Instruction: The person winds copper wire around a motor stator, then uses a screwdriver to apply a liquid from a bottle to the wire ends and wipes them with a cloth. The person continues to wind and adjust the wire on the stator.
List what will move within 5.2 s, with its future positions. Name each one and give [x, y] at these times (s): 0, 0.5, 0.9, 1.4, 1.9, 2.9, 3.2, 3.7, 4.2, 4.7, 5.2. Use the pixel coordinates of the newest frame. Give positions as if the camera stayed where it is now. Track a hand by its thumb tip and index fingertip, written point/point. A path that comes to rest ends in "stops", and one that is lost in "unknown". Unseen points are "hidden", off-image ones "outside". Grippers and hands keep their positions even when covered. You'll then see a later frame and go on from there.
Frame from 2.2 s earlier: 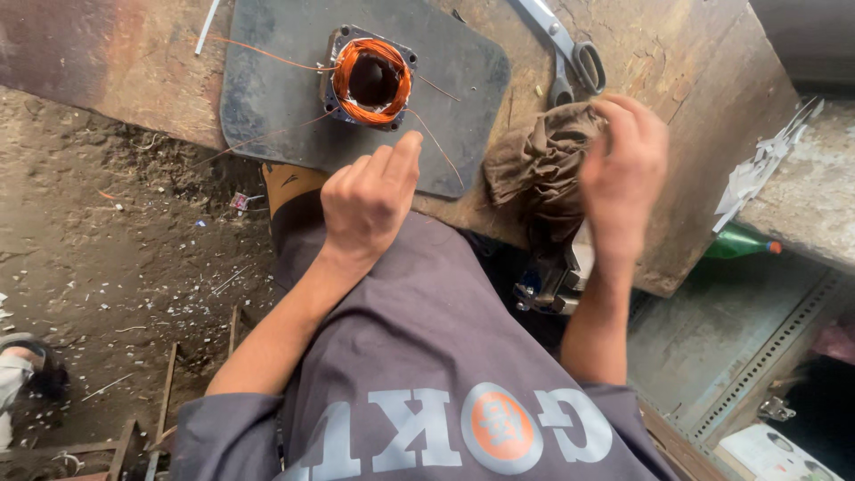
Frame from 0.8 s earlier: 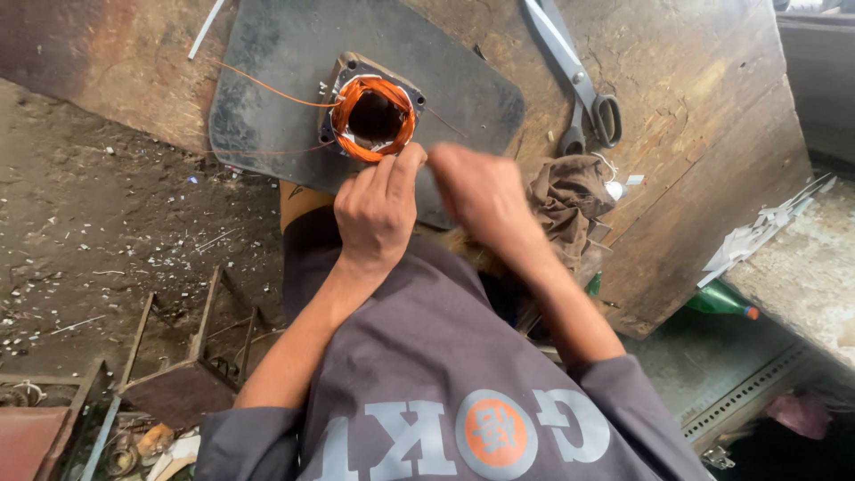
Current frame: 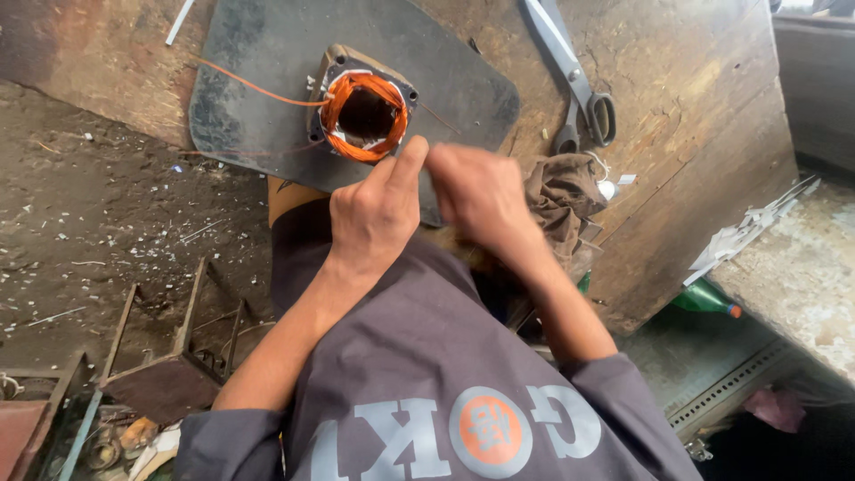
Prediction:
brown cloth rag: [564, 200] [564, 200] [564, 200] [564, 200] [564, 200] [564, 200] [564, 200] [564, 200] [564, 200] [470, 202] [173, 151]
thin copper wire lead: [426, 147] [428, 147] [406, 152] [407, 153] [414, 151] [412, 152] [420, 154] [413, 156] stops
left hand: [406, 170]/[418, 137] [413, 163]/[409, 142] [393, 177]/[354, 165] [387, 179]/[398, 146] [394, 156]/[407, 128] [400, 158]/[406, 131] [396, 161]/[406, 132] [396, 166]/[404, 135] [371, 206]/[301, 154] [370, 139]/[293, 87] [289, 224]/[279, 205]
right hand: [442, 174]/[443, 174] [437, 167]/[450, 138] [417, 160]/[419, 153] [402, 162]/[411, 134] [407, 156]/[410, 140] [411, 163]/[408, 151] [428, 151]/[424, 146] [421, 148]/[422, 146] [502, 243]/[528, 199] [503, 233]/[506, 217] [161, 177]/[111, 106]

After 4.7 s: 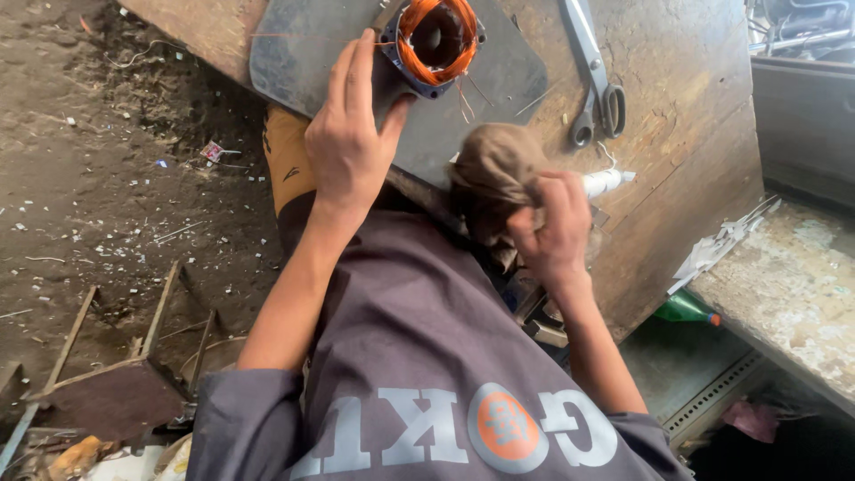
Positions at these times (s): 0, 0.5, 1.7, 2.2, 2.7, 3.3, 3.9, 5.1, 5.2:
brown cloth rag: [500, 171] [250, 49] [540, 157] [580, 143] stops
large gray-handled scissors: [596, 73] [596, 73] [596, 73] [596, 73] [596, 73] [614, 102] [512, 131] [585, 92] [588, 89]
thin copper wire lead: [465, 104] [465, 104] [465, 104] [465, 104] [465, 104] [459, 105] [441, 128] [458, 100] [458, 100]
left hand: [424, 88]/[372, 16] [323, 178]/[317, 158] [324, 176]/[331, 151] [410, 183]/[418, 157] [468, 173]/[454, 152] [482, 141]/[456, 125] [460, 161]/[456, 143] [477, 145]/[496, 119] [437, 121]/[458, 91]
right hand: [528, 205]/[534, 187] [234, 83]/outside [539, 148]/[536, 127] [479, 218]/[482, 208] [586, 140]/[614, 72] [626, 167]/[618, 103] [588, 164]/[518, 114] [624, 82]/[622, 74] [557, 119]/[560, 107]

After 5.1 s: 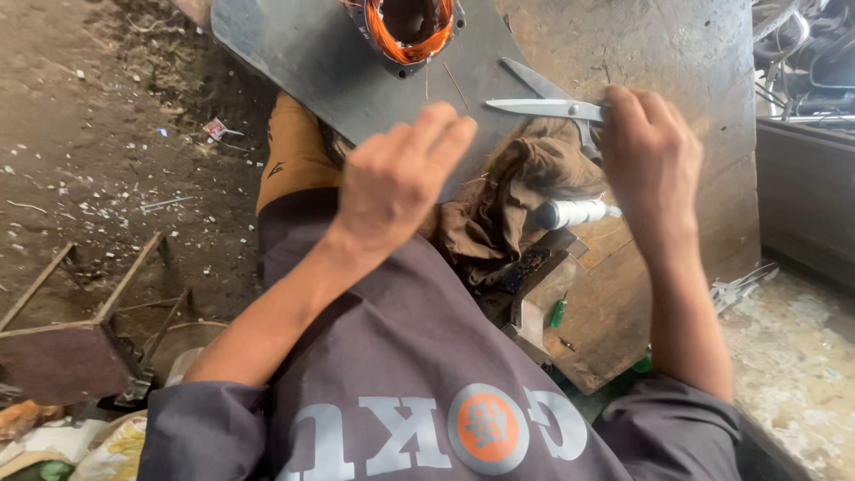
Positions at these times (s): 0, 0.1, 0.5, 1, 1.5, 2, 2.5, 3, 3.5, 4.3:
thin copper wire lead: [426, 84] [426, 84] [435, 82] [441, 96] [438, 88] [438, 85] [437, 88] [437, 83] [436, 89] [432, 56]
left hand: [444, 138]/[465, 112] [402, 103]/[426, 73] [410, 94]/[435, 72] [417, 95]/[443, 70] [414, 97]/[437, 72] [414, 99]/[435, 72] [410, 93]/[434, 72] [410, 94]/[435, 70] [414, 87]/[439, 59] [404, 115]/[404, 95]
right hand: [612, 104]/[609, 94] [533, 127]/[537, 114] [427, 91]/[434, 71] [451, 84]/[463, 66] [435, 65]/[452, 53] [432, 77]/[443, 67] [436, 93]/[439, 63] [426, 72]/[442, 49] [443, 81]/[458, 71] [408, 18]/outside

